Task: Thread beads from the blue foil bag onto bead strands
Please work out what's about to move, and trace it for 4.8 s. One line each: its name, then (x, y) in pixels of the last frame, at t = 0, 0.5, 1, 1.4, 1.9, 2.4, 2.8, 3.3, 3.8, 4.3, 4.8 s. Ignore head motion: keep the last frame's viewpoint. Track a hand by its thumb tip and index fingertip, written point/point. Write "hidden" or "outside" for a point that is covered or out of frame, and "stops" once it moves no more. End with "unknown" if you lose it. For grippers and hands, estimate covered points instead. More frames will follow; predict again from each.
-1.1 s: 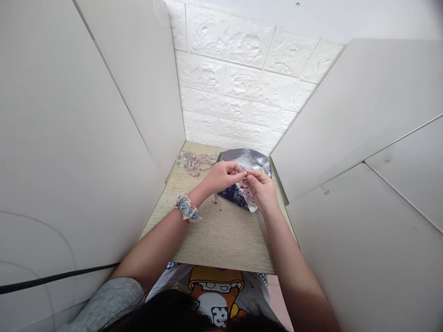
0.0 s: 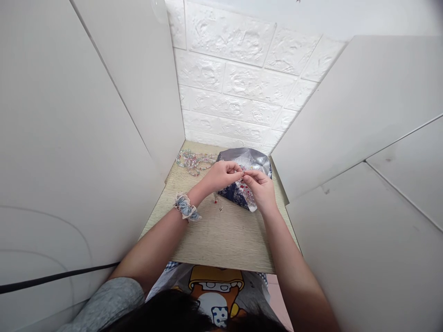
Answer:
left hand: (243, 175)/(240, 179) (242, 175)/(240, 179) (242, 172)/(239, 176) (241, 172)/(238, 176) (239, 170)/(236, 174) (239, 167)/(236, 171) (236, 165)/(235, 169) (238, 168)/(236, 172) (243, 170)/(240, 174) (246, 173)/(244, 175) (246, 172)/(245, 173)
right hand: (243, 177)/(244, 174) (243, 178)/(244, 174) (245, 176)/(248, 188) (255, 172)/(262, 161) (246, 188)/(241, 188) (245, 185)/(241, 184) (243, 183)/(239, 179) (241, 181)/(237, 181) (247, 172)/(245, 173) (249, 173)/(250, 173) (250, 173)/(251, 171)

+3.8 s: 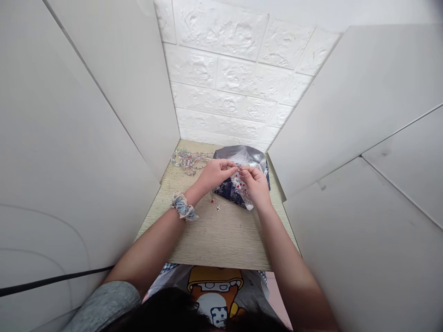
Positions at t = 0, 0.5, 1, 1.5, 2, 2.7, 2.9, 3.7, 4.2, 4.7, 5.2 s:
thin thread strung with beads: (212, 196) (212, 196) (212, 196) (213, 197) (212, 197) (212, 197) (212, 197) (212, 196) (212, 194) (209, 185) (206, 189)
left hand: (239, 169)/(237, 172) (242, 171)/(240, 173) (242, 170)/(242, 171) (242, 170)/(239, 175) (243, 170)/(237, 177) (242, 170)/(237, 178) (242, 170)/(236, 178) (243, 171)/(237, 180) (243, 175)/(238, 182) (213, 153)/(215, 162) (229, 160)/(226, 165)
right hand: (243, 170)/(241, 171) (245, 171)/(246, 171) (246, 171)/(247, 169) (248, 168)/(246, 168) (245, 171)/(246, 169) (244, 172)/(246, 170) (243, 172)/(246, 170) (239, 176)/(240, 176) (267, 164)/(268, 168) (292, 165)/(290, 172) (257, 170)/(257, 172)

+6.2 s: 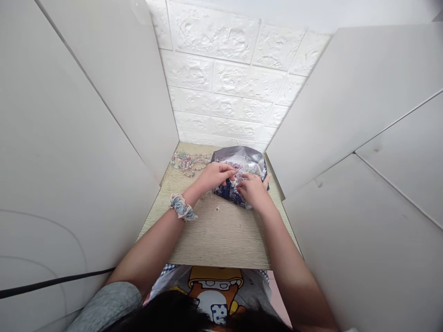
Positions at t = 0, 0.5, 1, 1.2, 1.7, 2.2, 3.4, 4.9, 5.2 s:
left hand: (237, 172)/(235, 179) (237, 171)/(235, 177) (240, 174)/(241, 178) (239, 173)/(240, 177) (238, 173)/(238, 179) (238, 174)/(237, 181) (237, 172)/(234, 180) (243, 173)/(245, 181) (242, 175)/(240, 182)
right hand: (240, 187)/(238, 192) (243, 176)/(240, 177) (244, 170)/(242, 171) (244, 170)/(242, 171) (243, 171)/(243, 171) (241, 172)/(241, 172) (273, 164)/(273, 168) (241, 177)/(236, 176) (244, 176)/(240, 176)

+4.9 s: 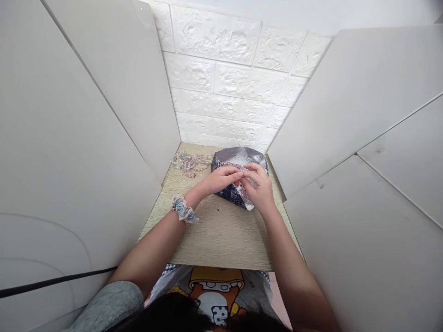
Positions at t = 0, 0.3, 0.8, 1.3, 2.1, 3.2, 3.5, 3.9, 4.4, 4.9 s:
thin thread strung with beads: (210, 196) (210, 196) (210, 194) (209, 194) (209, 195) (210, 195) (210, 195) (210, 195) (208, 191) (207, 186)
left hand: (244, 174)/(245, 182) (243, 176)/(241, 183) (234, 169)/(232, 174) (233, 166)/(230, 171) (239, 171)/(235, 177) (241, 174)/(235, 184) (241, 173)/(239, 182) (243, 174)/(238, 184) (231, 169)/(227, 176) (213, 152)/(212, 160)
right hand: (242, 178)/(237, 177) (245, 177)/(241, 177) (248, 183)/(246, 188) (248, 191)/(247, 196) (246, 173)/(244, 173) (240, 176)/(238, 176) (240, 177)/(237, 176) (241, 178)/(240, 183) (286, 168)/(285, 172) (288, 168)/(286, 171)

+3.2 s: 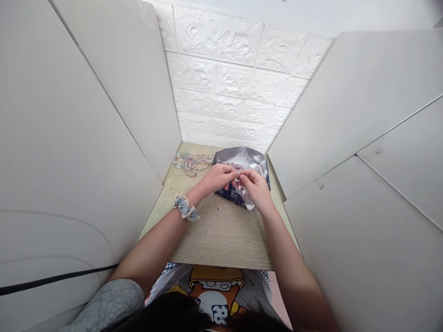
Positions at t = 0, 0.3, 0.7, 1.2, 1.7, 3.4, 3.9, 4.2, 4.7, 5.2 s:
thin thread strung with beads: (210, 195) (211, 194) (210, 195) (208, 191) (208, 186) (211, 191) stops
left hand: (241, 174)/(236, 184) (242, 173)/(240, 182) (243, 173)/(239, 183) (232, 169)/(228, 176) (214, 152)/(213, 159) (240, 177)/(236, 182) (239, 177)/(234, 181) (237, 174)/(233, 178) (228, 158)/(227, 162) (231, 161)/(229, 166)
right hand: (240, 176)/(239, 176) (240, 176)/(238, 176) (241, 178)/(240, 182) (287, 169)/(285, 173) (288, 168)/(286, 172) unknown

